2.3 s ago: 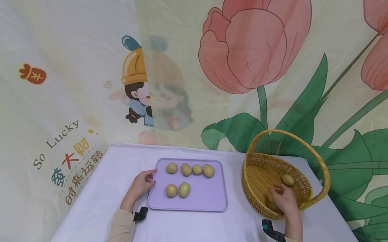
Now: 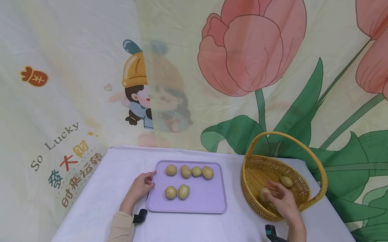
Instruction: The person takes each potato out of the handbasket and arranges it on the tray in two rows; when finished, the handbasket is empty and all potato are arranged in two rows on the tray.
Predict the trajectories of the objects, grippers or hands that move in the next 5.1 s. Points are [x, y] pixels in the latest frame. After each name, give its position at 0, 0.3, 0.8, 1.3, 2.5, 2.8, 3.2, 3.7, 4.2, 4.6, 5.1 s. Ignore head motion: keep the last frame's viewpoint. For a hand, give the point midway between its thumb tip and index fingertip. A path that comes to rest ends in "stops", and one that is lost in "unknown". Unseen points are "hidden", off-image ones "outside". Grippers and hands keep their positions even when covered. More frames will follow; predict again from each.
yellow potato: [266, 195] [264, 190] [257, 184] [253, 180] [218, 180] [211, 182] [205, 185] [198, 191] stops
right hand: [265, 187] [266, 183] [260, 179] [256, 175] [219, 176] [212, 178] [205, 182] [197, 187] stops

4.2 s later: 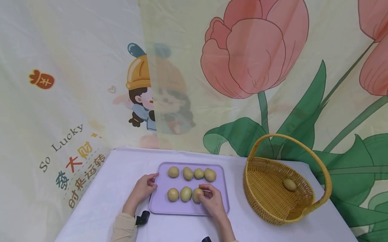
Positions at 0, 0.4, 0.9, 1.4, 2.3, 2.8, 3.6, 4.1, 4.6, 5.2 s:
right hand: [198, 191] [198, 190] [199, 189] [200, 190] [199, 189] [208, 183] [253, 169] [277, 169] [283, 172] [286, 176]

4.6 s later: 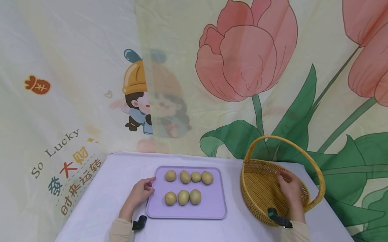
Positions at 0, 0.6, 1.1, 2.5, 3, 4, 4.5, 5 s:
right hand: [279, 173] [282, 177] [286, 180] [275, 181] [273, 183] [275, 176] [274, 177] [271, 178]

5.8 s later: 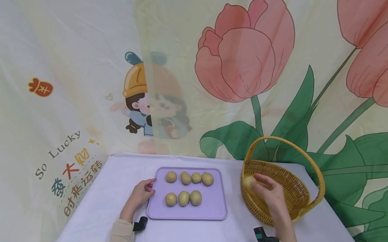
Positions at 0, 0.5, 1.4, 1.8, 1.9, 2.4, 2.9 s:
yellow potato: [250, 182] [236, 184] [213, 195] [211, 196] [211, 197] [210, 198] hidden
right hand: [253, 178] [238, 181] [214, 192] [212, 194] stops

